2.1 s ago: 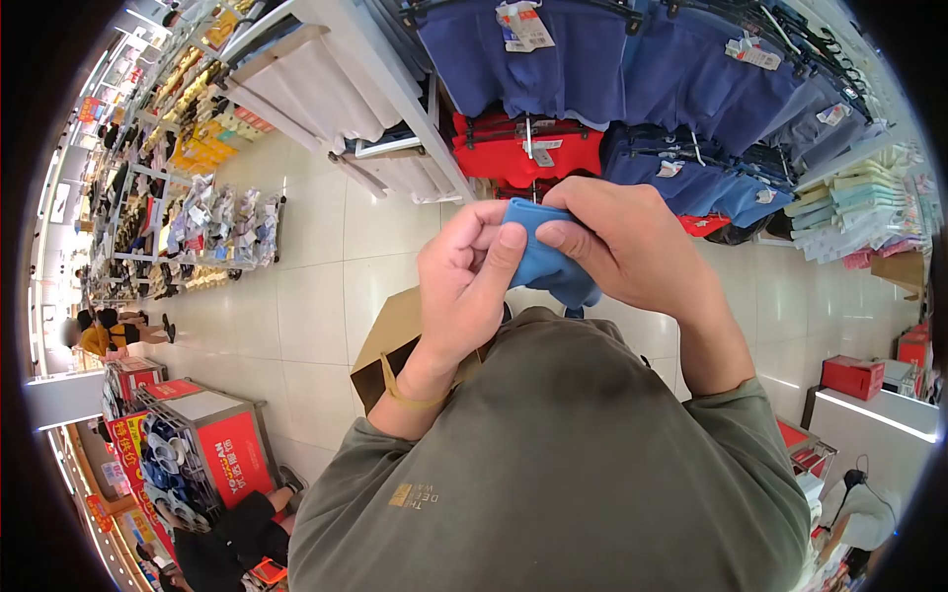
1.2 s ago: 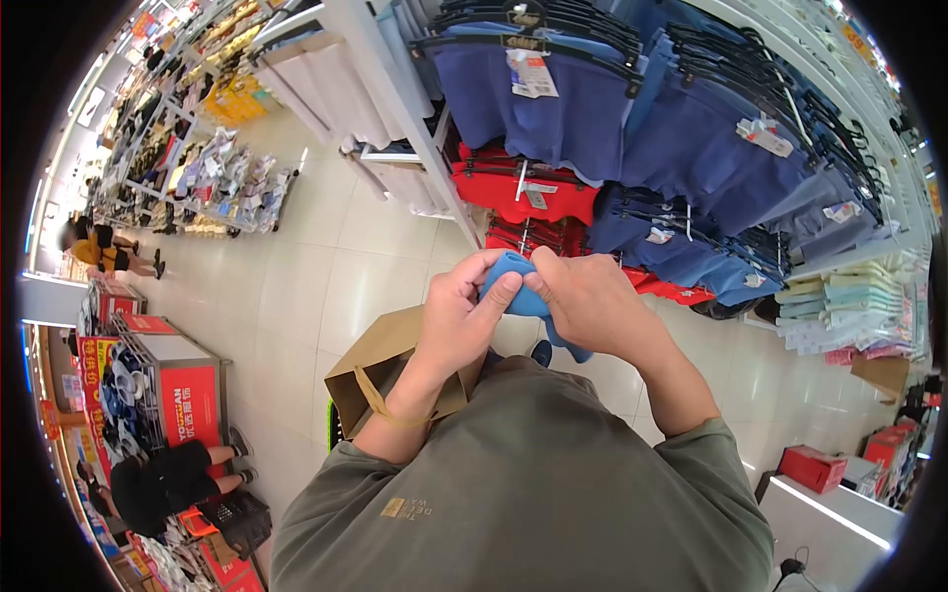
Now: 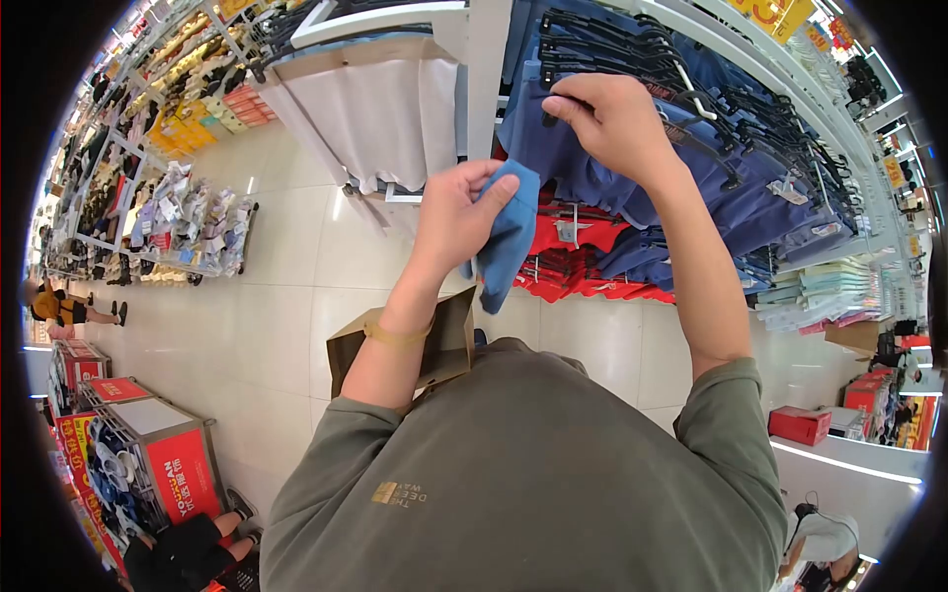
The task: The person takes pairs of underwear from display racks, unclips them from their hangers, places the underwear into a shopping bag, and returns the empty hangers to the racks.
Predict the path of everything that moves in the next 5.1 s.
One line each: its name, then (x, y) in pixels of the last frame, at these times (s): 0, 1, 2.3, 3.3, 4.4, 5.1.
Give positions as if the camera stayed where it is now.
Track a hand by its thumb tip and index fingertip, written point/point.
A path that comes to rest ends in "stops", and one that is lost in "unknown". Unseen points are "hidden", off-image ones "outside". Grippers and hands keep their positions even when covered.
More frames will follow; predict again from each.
blue boxer briefs: (510, 229) (551, 191) (605, 280) (657, 351) (647, 371) (667, 351)
black clip hanger: (659, 110) (686, 138) (689, 212) (673, 337) (634, 354) (641, 355)
brown paper shopping bag: (407, 348) (408, 321) (606, 394) (614, 421) (537, 437) (545, 438)
left hand: (515, 180)/(519, 177) (547, 124)/(549, 120) (564, 232)/(571, 223) (709, 336)/(692, 320) (681, 356)/(656, 341) (683, 340)/(679, 331)
right hand: (546, 105)/(558, 101) (558, 93)/(559, 90) (739, 298)/(730, 291) (696, 346)/(697, 339) (677, 354)/(685, 349) (709, 341)/(703, 340)

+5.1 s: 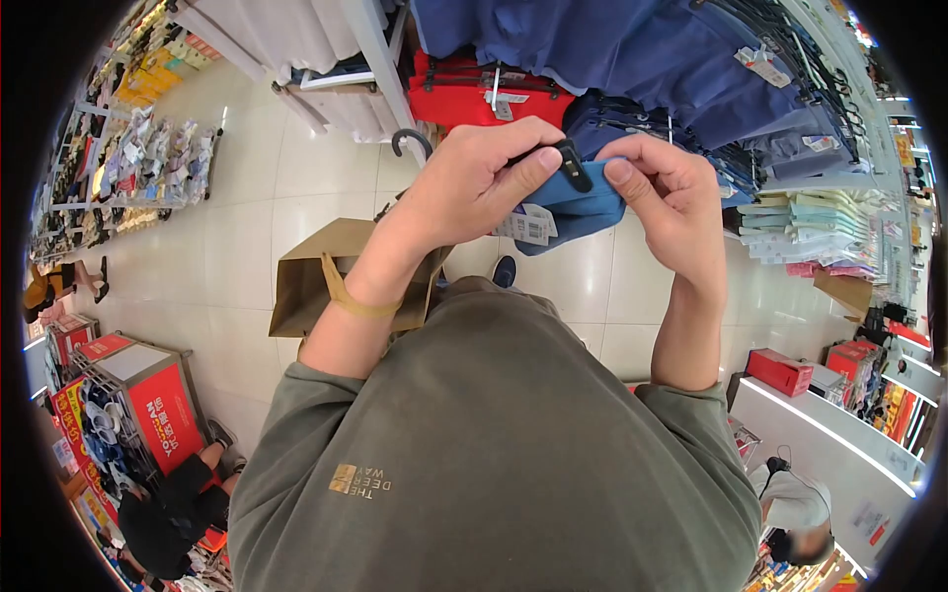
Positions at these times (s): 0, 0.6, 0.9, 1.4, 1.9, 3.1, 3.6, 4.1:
blue boxer briefs: (578, 207) (576, 239) (581, 235) (547, 142) (505, 4) outside stops
black clip hanger: (481, 170) (488, 185) (487, 187) (553, 42) outside stops
brown paper shopping bag: (348, 281) (349, 288) (346, 295) (323, 306) (347, 372) (301, 307) (453, 215) (555, 172)
left hand: (557, 157)/(560, 152) (568, 179)/(570, 170) (568, 189)/(569, 176) (454, 193)/(458, 180) (380, 240)/(384, 240) (368, 137)/(369, 147) (449, 248)/(432, 193) (598, 100)/(592, 54)
right hand: (606, 162)/(600, 166) (619, 186)/(613, 189) (611, 199)/(612, 188) (681, 98)/(679, 93) outside (335, 391)/(329, 386) (445, 259)/(433, 229) (659, 192)/(667, 170)

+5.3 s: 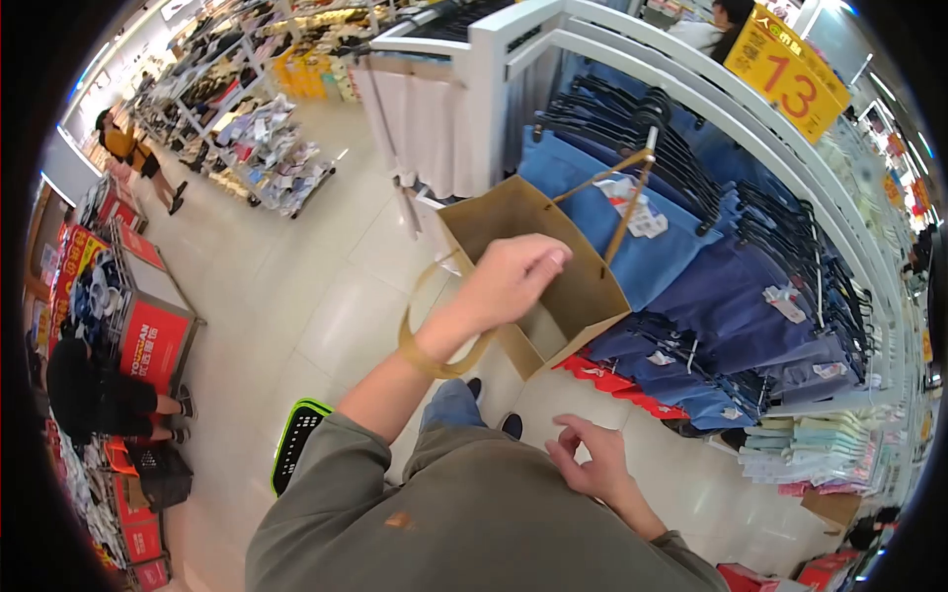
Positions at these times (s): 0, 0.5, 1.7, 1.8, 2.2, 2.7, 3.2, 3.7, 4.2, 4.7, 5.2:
brown paper shopping bag: (536, 277) (474, 265) (342, 88) stops
gray briefs with blue waistband on hanger: hidden hidden hidden hidden hidden hidden hidden hidden (381, 112) (357, 139) (372, 141)
off-white briefs with beige waistband on hanger: (418, 126) (418, 126) (418, 126) (418, 126) (406, 141) (380, 200) (350, 165) hidden hidden hidden hidden
pale blue briefs on hanger: hidden hidden hidden hidden (392, 94) (397, 95) (365, 133) (352, 161) (350, 163) (321, 178) (328, 181)
left hand: (557, 258)/(566, 252) (455, 304)/(476, 262) (316, 144)/(323, 133) (338, 116)/(344, 101) (349, 149)/(356, 144) (360, 120)/(362, 123) (312, 175)/(323, 174) (371, 92)/(376, 86) (346, 140)/(355, 141) (346, 132)/(351, 123) (364, 116)/(371, 120)
right hand: (548, 447)/(554, 418) (430, 357)/(436, 342) (311, 159)/(314, 158) (331, 152)/(336, 151) (362, 121)/(374, 120) (346, 171)/(355, 177) (305, 135)/(322, 130) (329, 160)/(337, 165) (339, 148)/(349, 154) (343, 141)/(354, 144) (351, 145)/(363, 148)

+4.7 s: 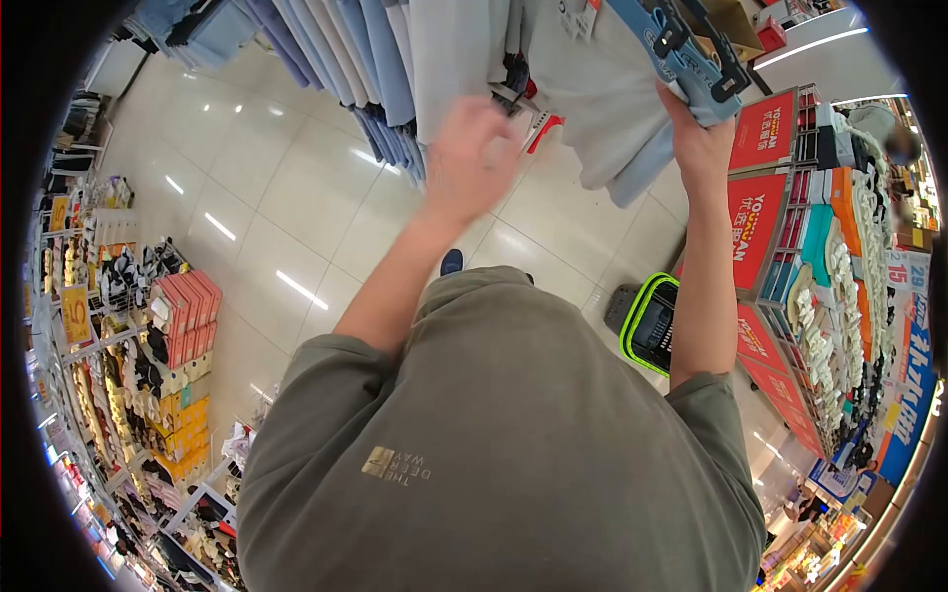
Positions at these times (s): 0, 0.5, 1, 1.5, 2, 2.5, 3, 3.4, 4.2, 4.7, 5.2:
gray briefs with blue waistband on hanger: (600, 89) (603, 72) (588, 50) (557, 32) (549, 167) (654, 282) (653, 272) (640, 274) (636, 278) (637, 276) (613, 282)
pale blue briefs on hanger: (652, 160) (653, 151) (659, 98) (608, 112) stops
left hand: (516, 140)/(505, 125) (519, 86)/(501, 93) (614, 84)/(550, 1) (584, 111)/(540, 42) (458, 98)/(398, 39) (613, 214)/(612, 192) (652, 315)/(654, 291) (658, 297)/(669, 307) (660, 337)/(678, 308) (654, 335)/(683, 316) (599, 284)/(614, 311)
right hand: (656, 87)/(670, 72) (661, 80)/(675, 63) (662, 111)/(688, 73) outside (705, 221)/(687, 198) (749, 273)/(740, 281) (745, 258)/(737, 263) (720, 257)/(712, 262) (722, 248)/(712, 254) (720, 248)/(710, 254) (714, 309)/(698, 309)

